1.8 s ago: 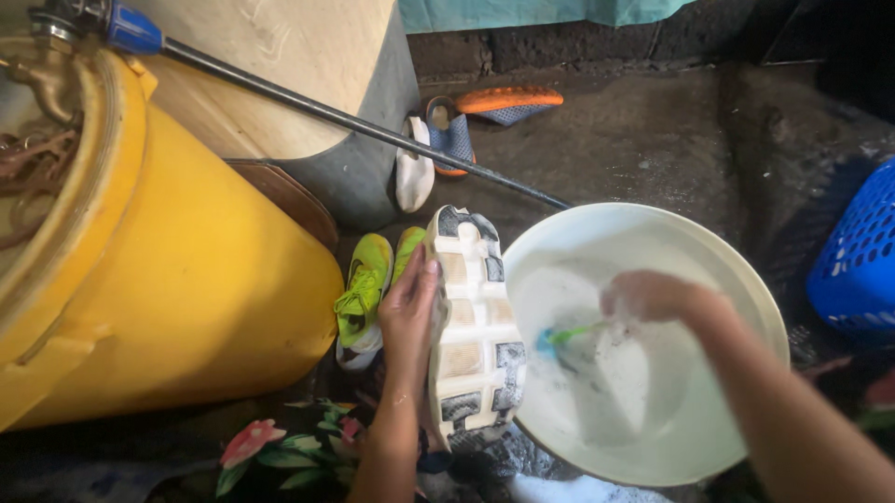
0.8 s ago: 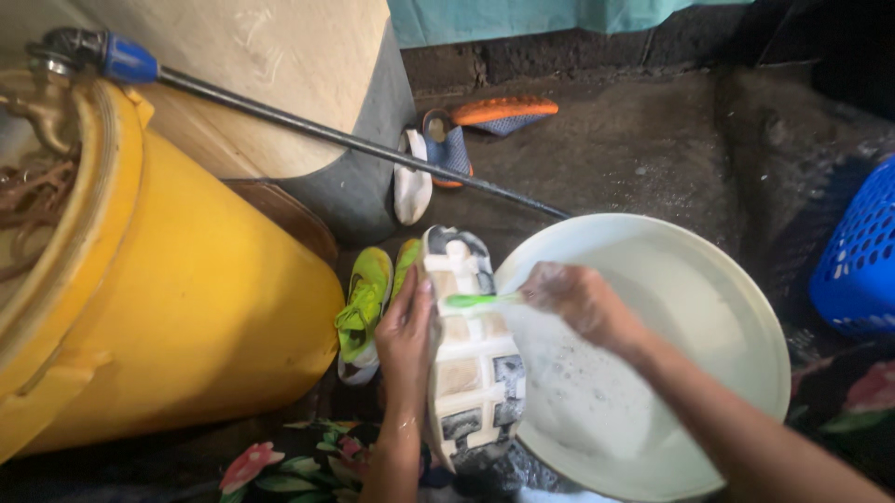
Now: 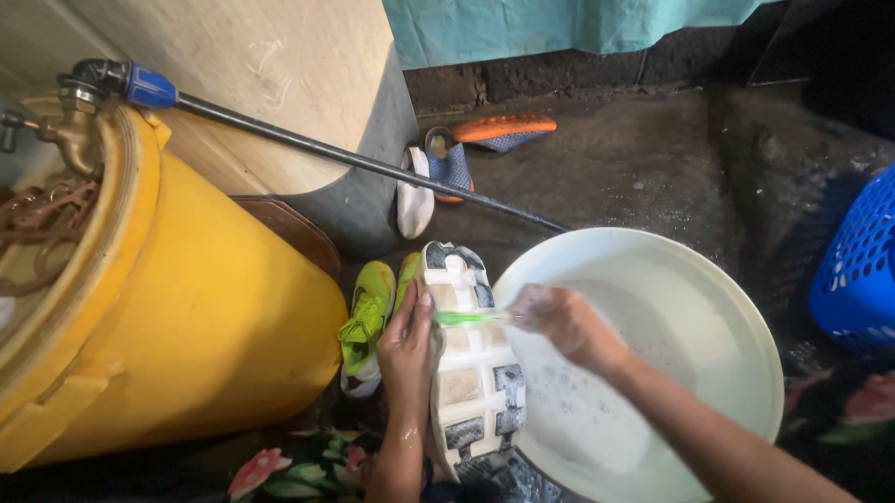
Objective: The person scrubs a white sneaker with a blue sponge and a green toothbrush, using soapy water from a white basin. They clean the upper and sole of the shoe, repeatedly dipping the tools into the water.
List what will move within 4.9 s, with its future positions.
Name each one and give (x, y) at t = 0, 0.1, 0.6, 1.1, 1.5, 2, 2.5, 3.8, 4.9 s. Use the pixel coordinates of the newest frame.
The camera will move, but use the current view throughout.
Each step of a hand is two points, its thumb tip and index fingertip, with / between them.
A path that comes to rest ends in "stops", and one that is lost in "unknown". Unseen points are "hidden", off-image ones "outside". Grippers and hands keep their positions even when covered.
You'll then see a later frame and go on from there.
white sneaker: (470, 361) (471, 360) (469, 364) (470, 365) (467, 359) (465, 385) stops
green toothbrush: (478, 317) (509, 316) (503, 324) (524, 318) (588, 380) (521, 300) (477, 311) (486, 298) (497, 309)
left hand: (427, 299)/(414, 284) (427, 299)/(414, 284) (426, 300)/(415, 283) (425, 302)/(416, 285) (428, 298)/(405, 285) (417, 287)/(427, 290) (415, 289)/(429, 298) stops
right hand: (545, 310)/(522, 317) (554, 309)/(537, 310) (549, 327)/(537, 321) (581, 306)/(562, 304) (613, 349)/(604, 348) (554, 305)/(559, 301) (507, 310)/(517, 302) (509, 296)/(517, 303) (530, 299)/(533, 295)

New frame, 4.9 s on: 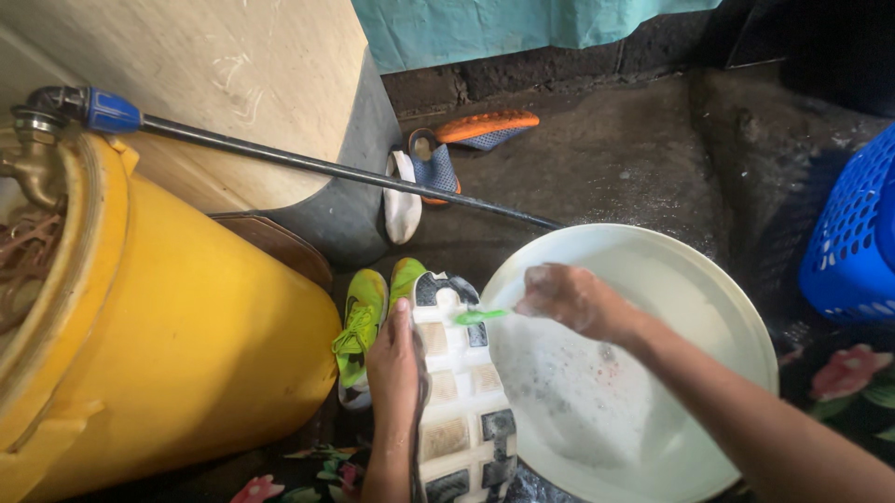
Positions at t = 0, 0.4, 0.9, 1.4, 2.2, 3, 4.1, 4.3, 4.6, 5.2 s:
green toothbrush: (492, 314) (526, 314) (564, 390) (479, 298) (464, 349) (451, 341) (435, 370) (436, 399) (420, 405) (430, 366)
right hand: (524, 303)/(528, 298) (558, 297)/(566, 289) (600, 363)/(586, 356) (560, 294)/(532, 290) (533, 351)/(506, 324) (530, 352)/(502, 320) (496, 353)/(481, 334) (503, 372)/(483, 351) (497, 374)/(475, 351) (497, 359)/(482, 332)

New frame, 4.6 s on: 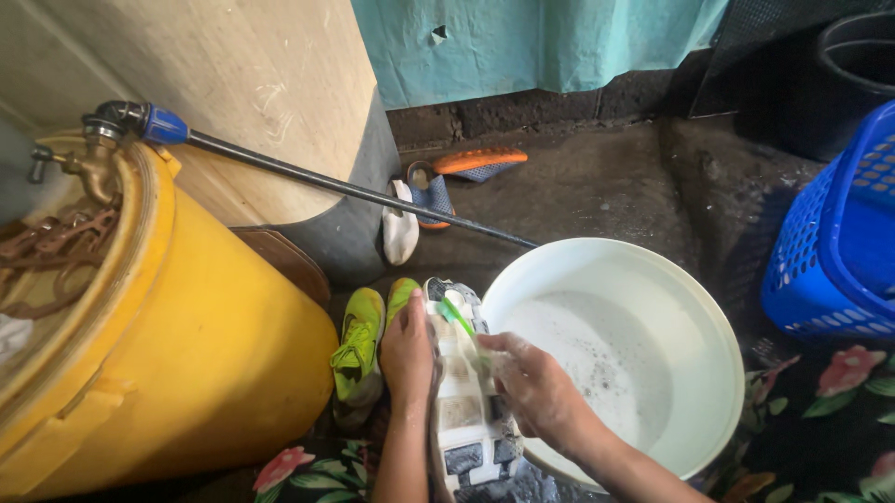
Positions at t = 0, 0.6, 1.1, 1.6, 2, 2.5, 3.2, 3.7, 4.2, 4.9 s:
white sneaker: (467, 394) (470, 392) (476, 386) (475, 379) (473, 382) (473, 399) (470, 407) (465, 417) (463, 434) (463, 409)
green toothbrush: (466, 326) (469, 303) (543, 351) (543, 351) (543, 351) hidden hidden hidden hidden hidden
blue sponge: hidden hidden hidden hidden (547, 277) (480, 295) (479, 298) (451, 289) (440, 314) (596, 400)
left hand: (415, 293)/(426, 306) (418, 293)/(429, 309) (420, 294)/(431, 306) (422, 291)/(435, 307) (424, 291)/(436, 305) (429, 301)/(440, 313) (429, 320)/(435, 321) (428, 316)/(428, 312) (427, 326)/(429, 320) (422, 321)/(430, 324)
right hand: (501, 360)/(479, 343) (499, 350)/(485, 326) (560, 368)/(556, 358) (545, 379)/(541, 364) (562, 279)/(556, 253) (487, 323)/(484, 268) (471, 331)/(466, 283) (457, 321)/(449, 271) (453, 340)/(449, 291) (573, 398)/(562, 369)

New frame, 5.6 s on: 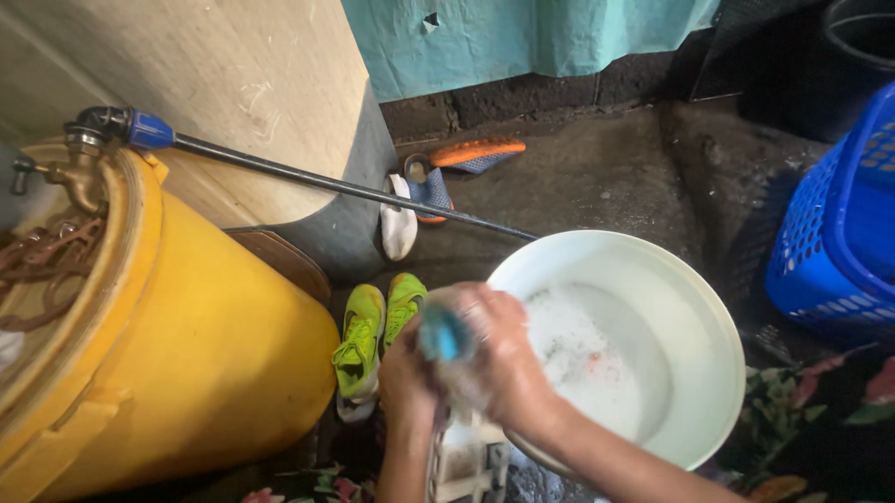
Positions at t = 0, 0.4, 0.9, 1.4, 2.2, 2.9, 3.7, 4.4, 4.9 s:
white sneaker: (467, 440) (468, 443) (457, 423) (463, 408) (468, 393) (465, 402) (461, 396) (467, 400) (466, 403)
green toothbrush: hidden hidden hidden hidden hidden hidden (543, 310) (515, 329) (489, 329)
blue sponge: (443, 334) (443, 342) (448, 316) (486, 302) (587, 376) hidden hidden (619, 375) (619, 375)
left hand: (424, 322)/(434, 312) (426, 328)/(428, 315) (435, 324)/(437, 321) (441, 316)/(440, 311) (448, 325)/(453, 307) (431, 318)/(440, 309) (432, 316)/(440, 306) (440, 310)/(437, 307) (431, 312)/(430, 307)
right hand: (452, 358)/(451, 307) (458, 365)/(456, 315) (460, 344)/(453, 289) (488, 337)/(469, 282) (579, 369)/(577, 353) (531, 378)/(528, 384) (576, 341)/(553, 345) (548, 364)/(532, 342) (522, 371)/(504, 348)

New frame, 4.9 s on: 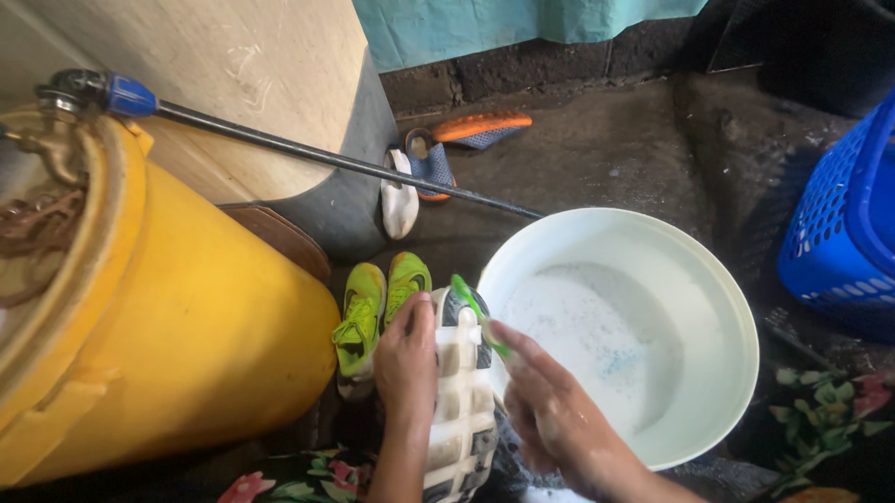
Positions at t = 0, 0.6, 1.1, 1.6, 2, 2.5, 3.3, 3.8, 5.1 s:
green toothbrush: (482, 320) (486, 333) (493, 327) (495, 367) (493, 332) (479, 295) (508, 331) (499, 351) (498, 329)
right hand: (518, 363)/(500, 337) (519, 404)/(498, 355) (516, 396)/(495, 350) (532, 409)/(510, 379) (531, 320)/(529, 316) (519, 283)/(515, 279) (547, 320)/(547, 315) (547, 338)/(545, 341) (542, 311)/(541, 314)

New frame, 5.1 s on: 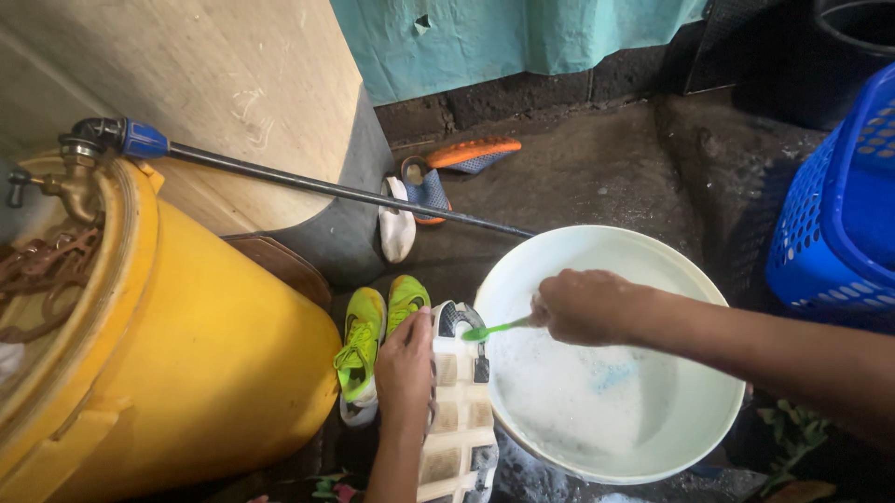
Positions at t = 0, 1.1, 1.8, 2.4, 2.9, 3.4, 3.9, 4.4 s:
green toothbrush: (501, 328) hidden hidden (552, 377) (552, 377) (552, 377) hidden hidden
blue sponge: (613, 376) hidden hidden hidden hidden (536, 346) (468, 311) (457, 314)
right hand: (542, 318)/(542, 322) (576, 408)/(573, 379) (590, 417)/(592, 405) (559, 397)/(557, 408) (607, 410)/(607, 399) (565, 365)/(523, 339) (488, 350)/(474, 291) (455, 343)/(437, 295)

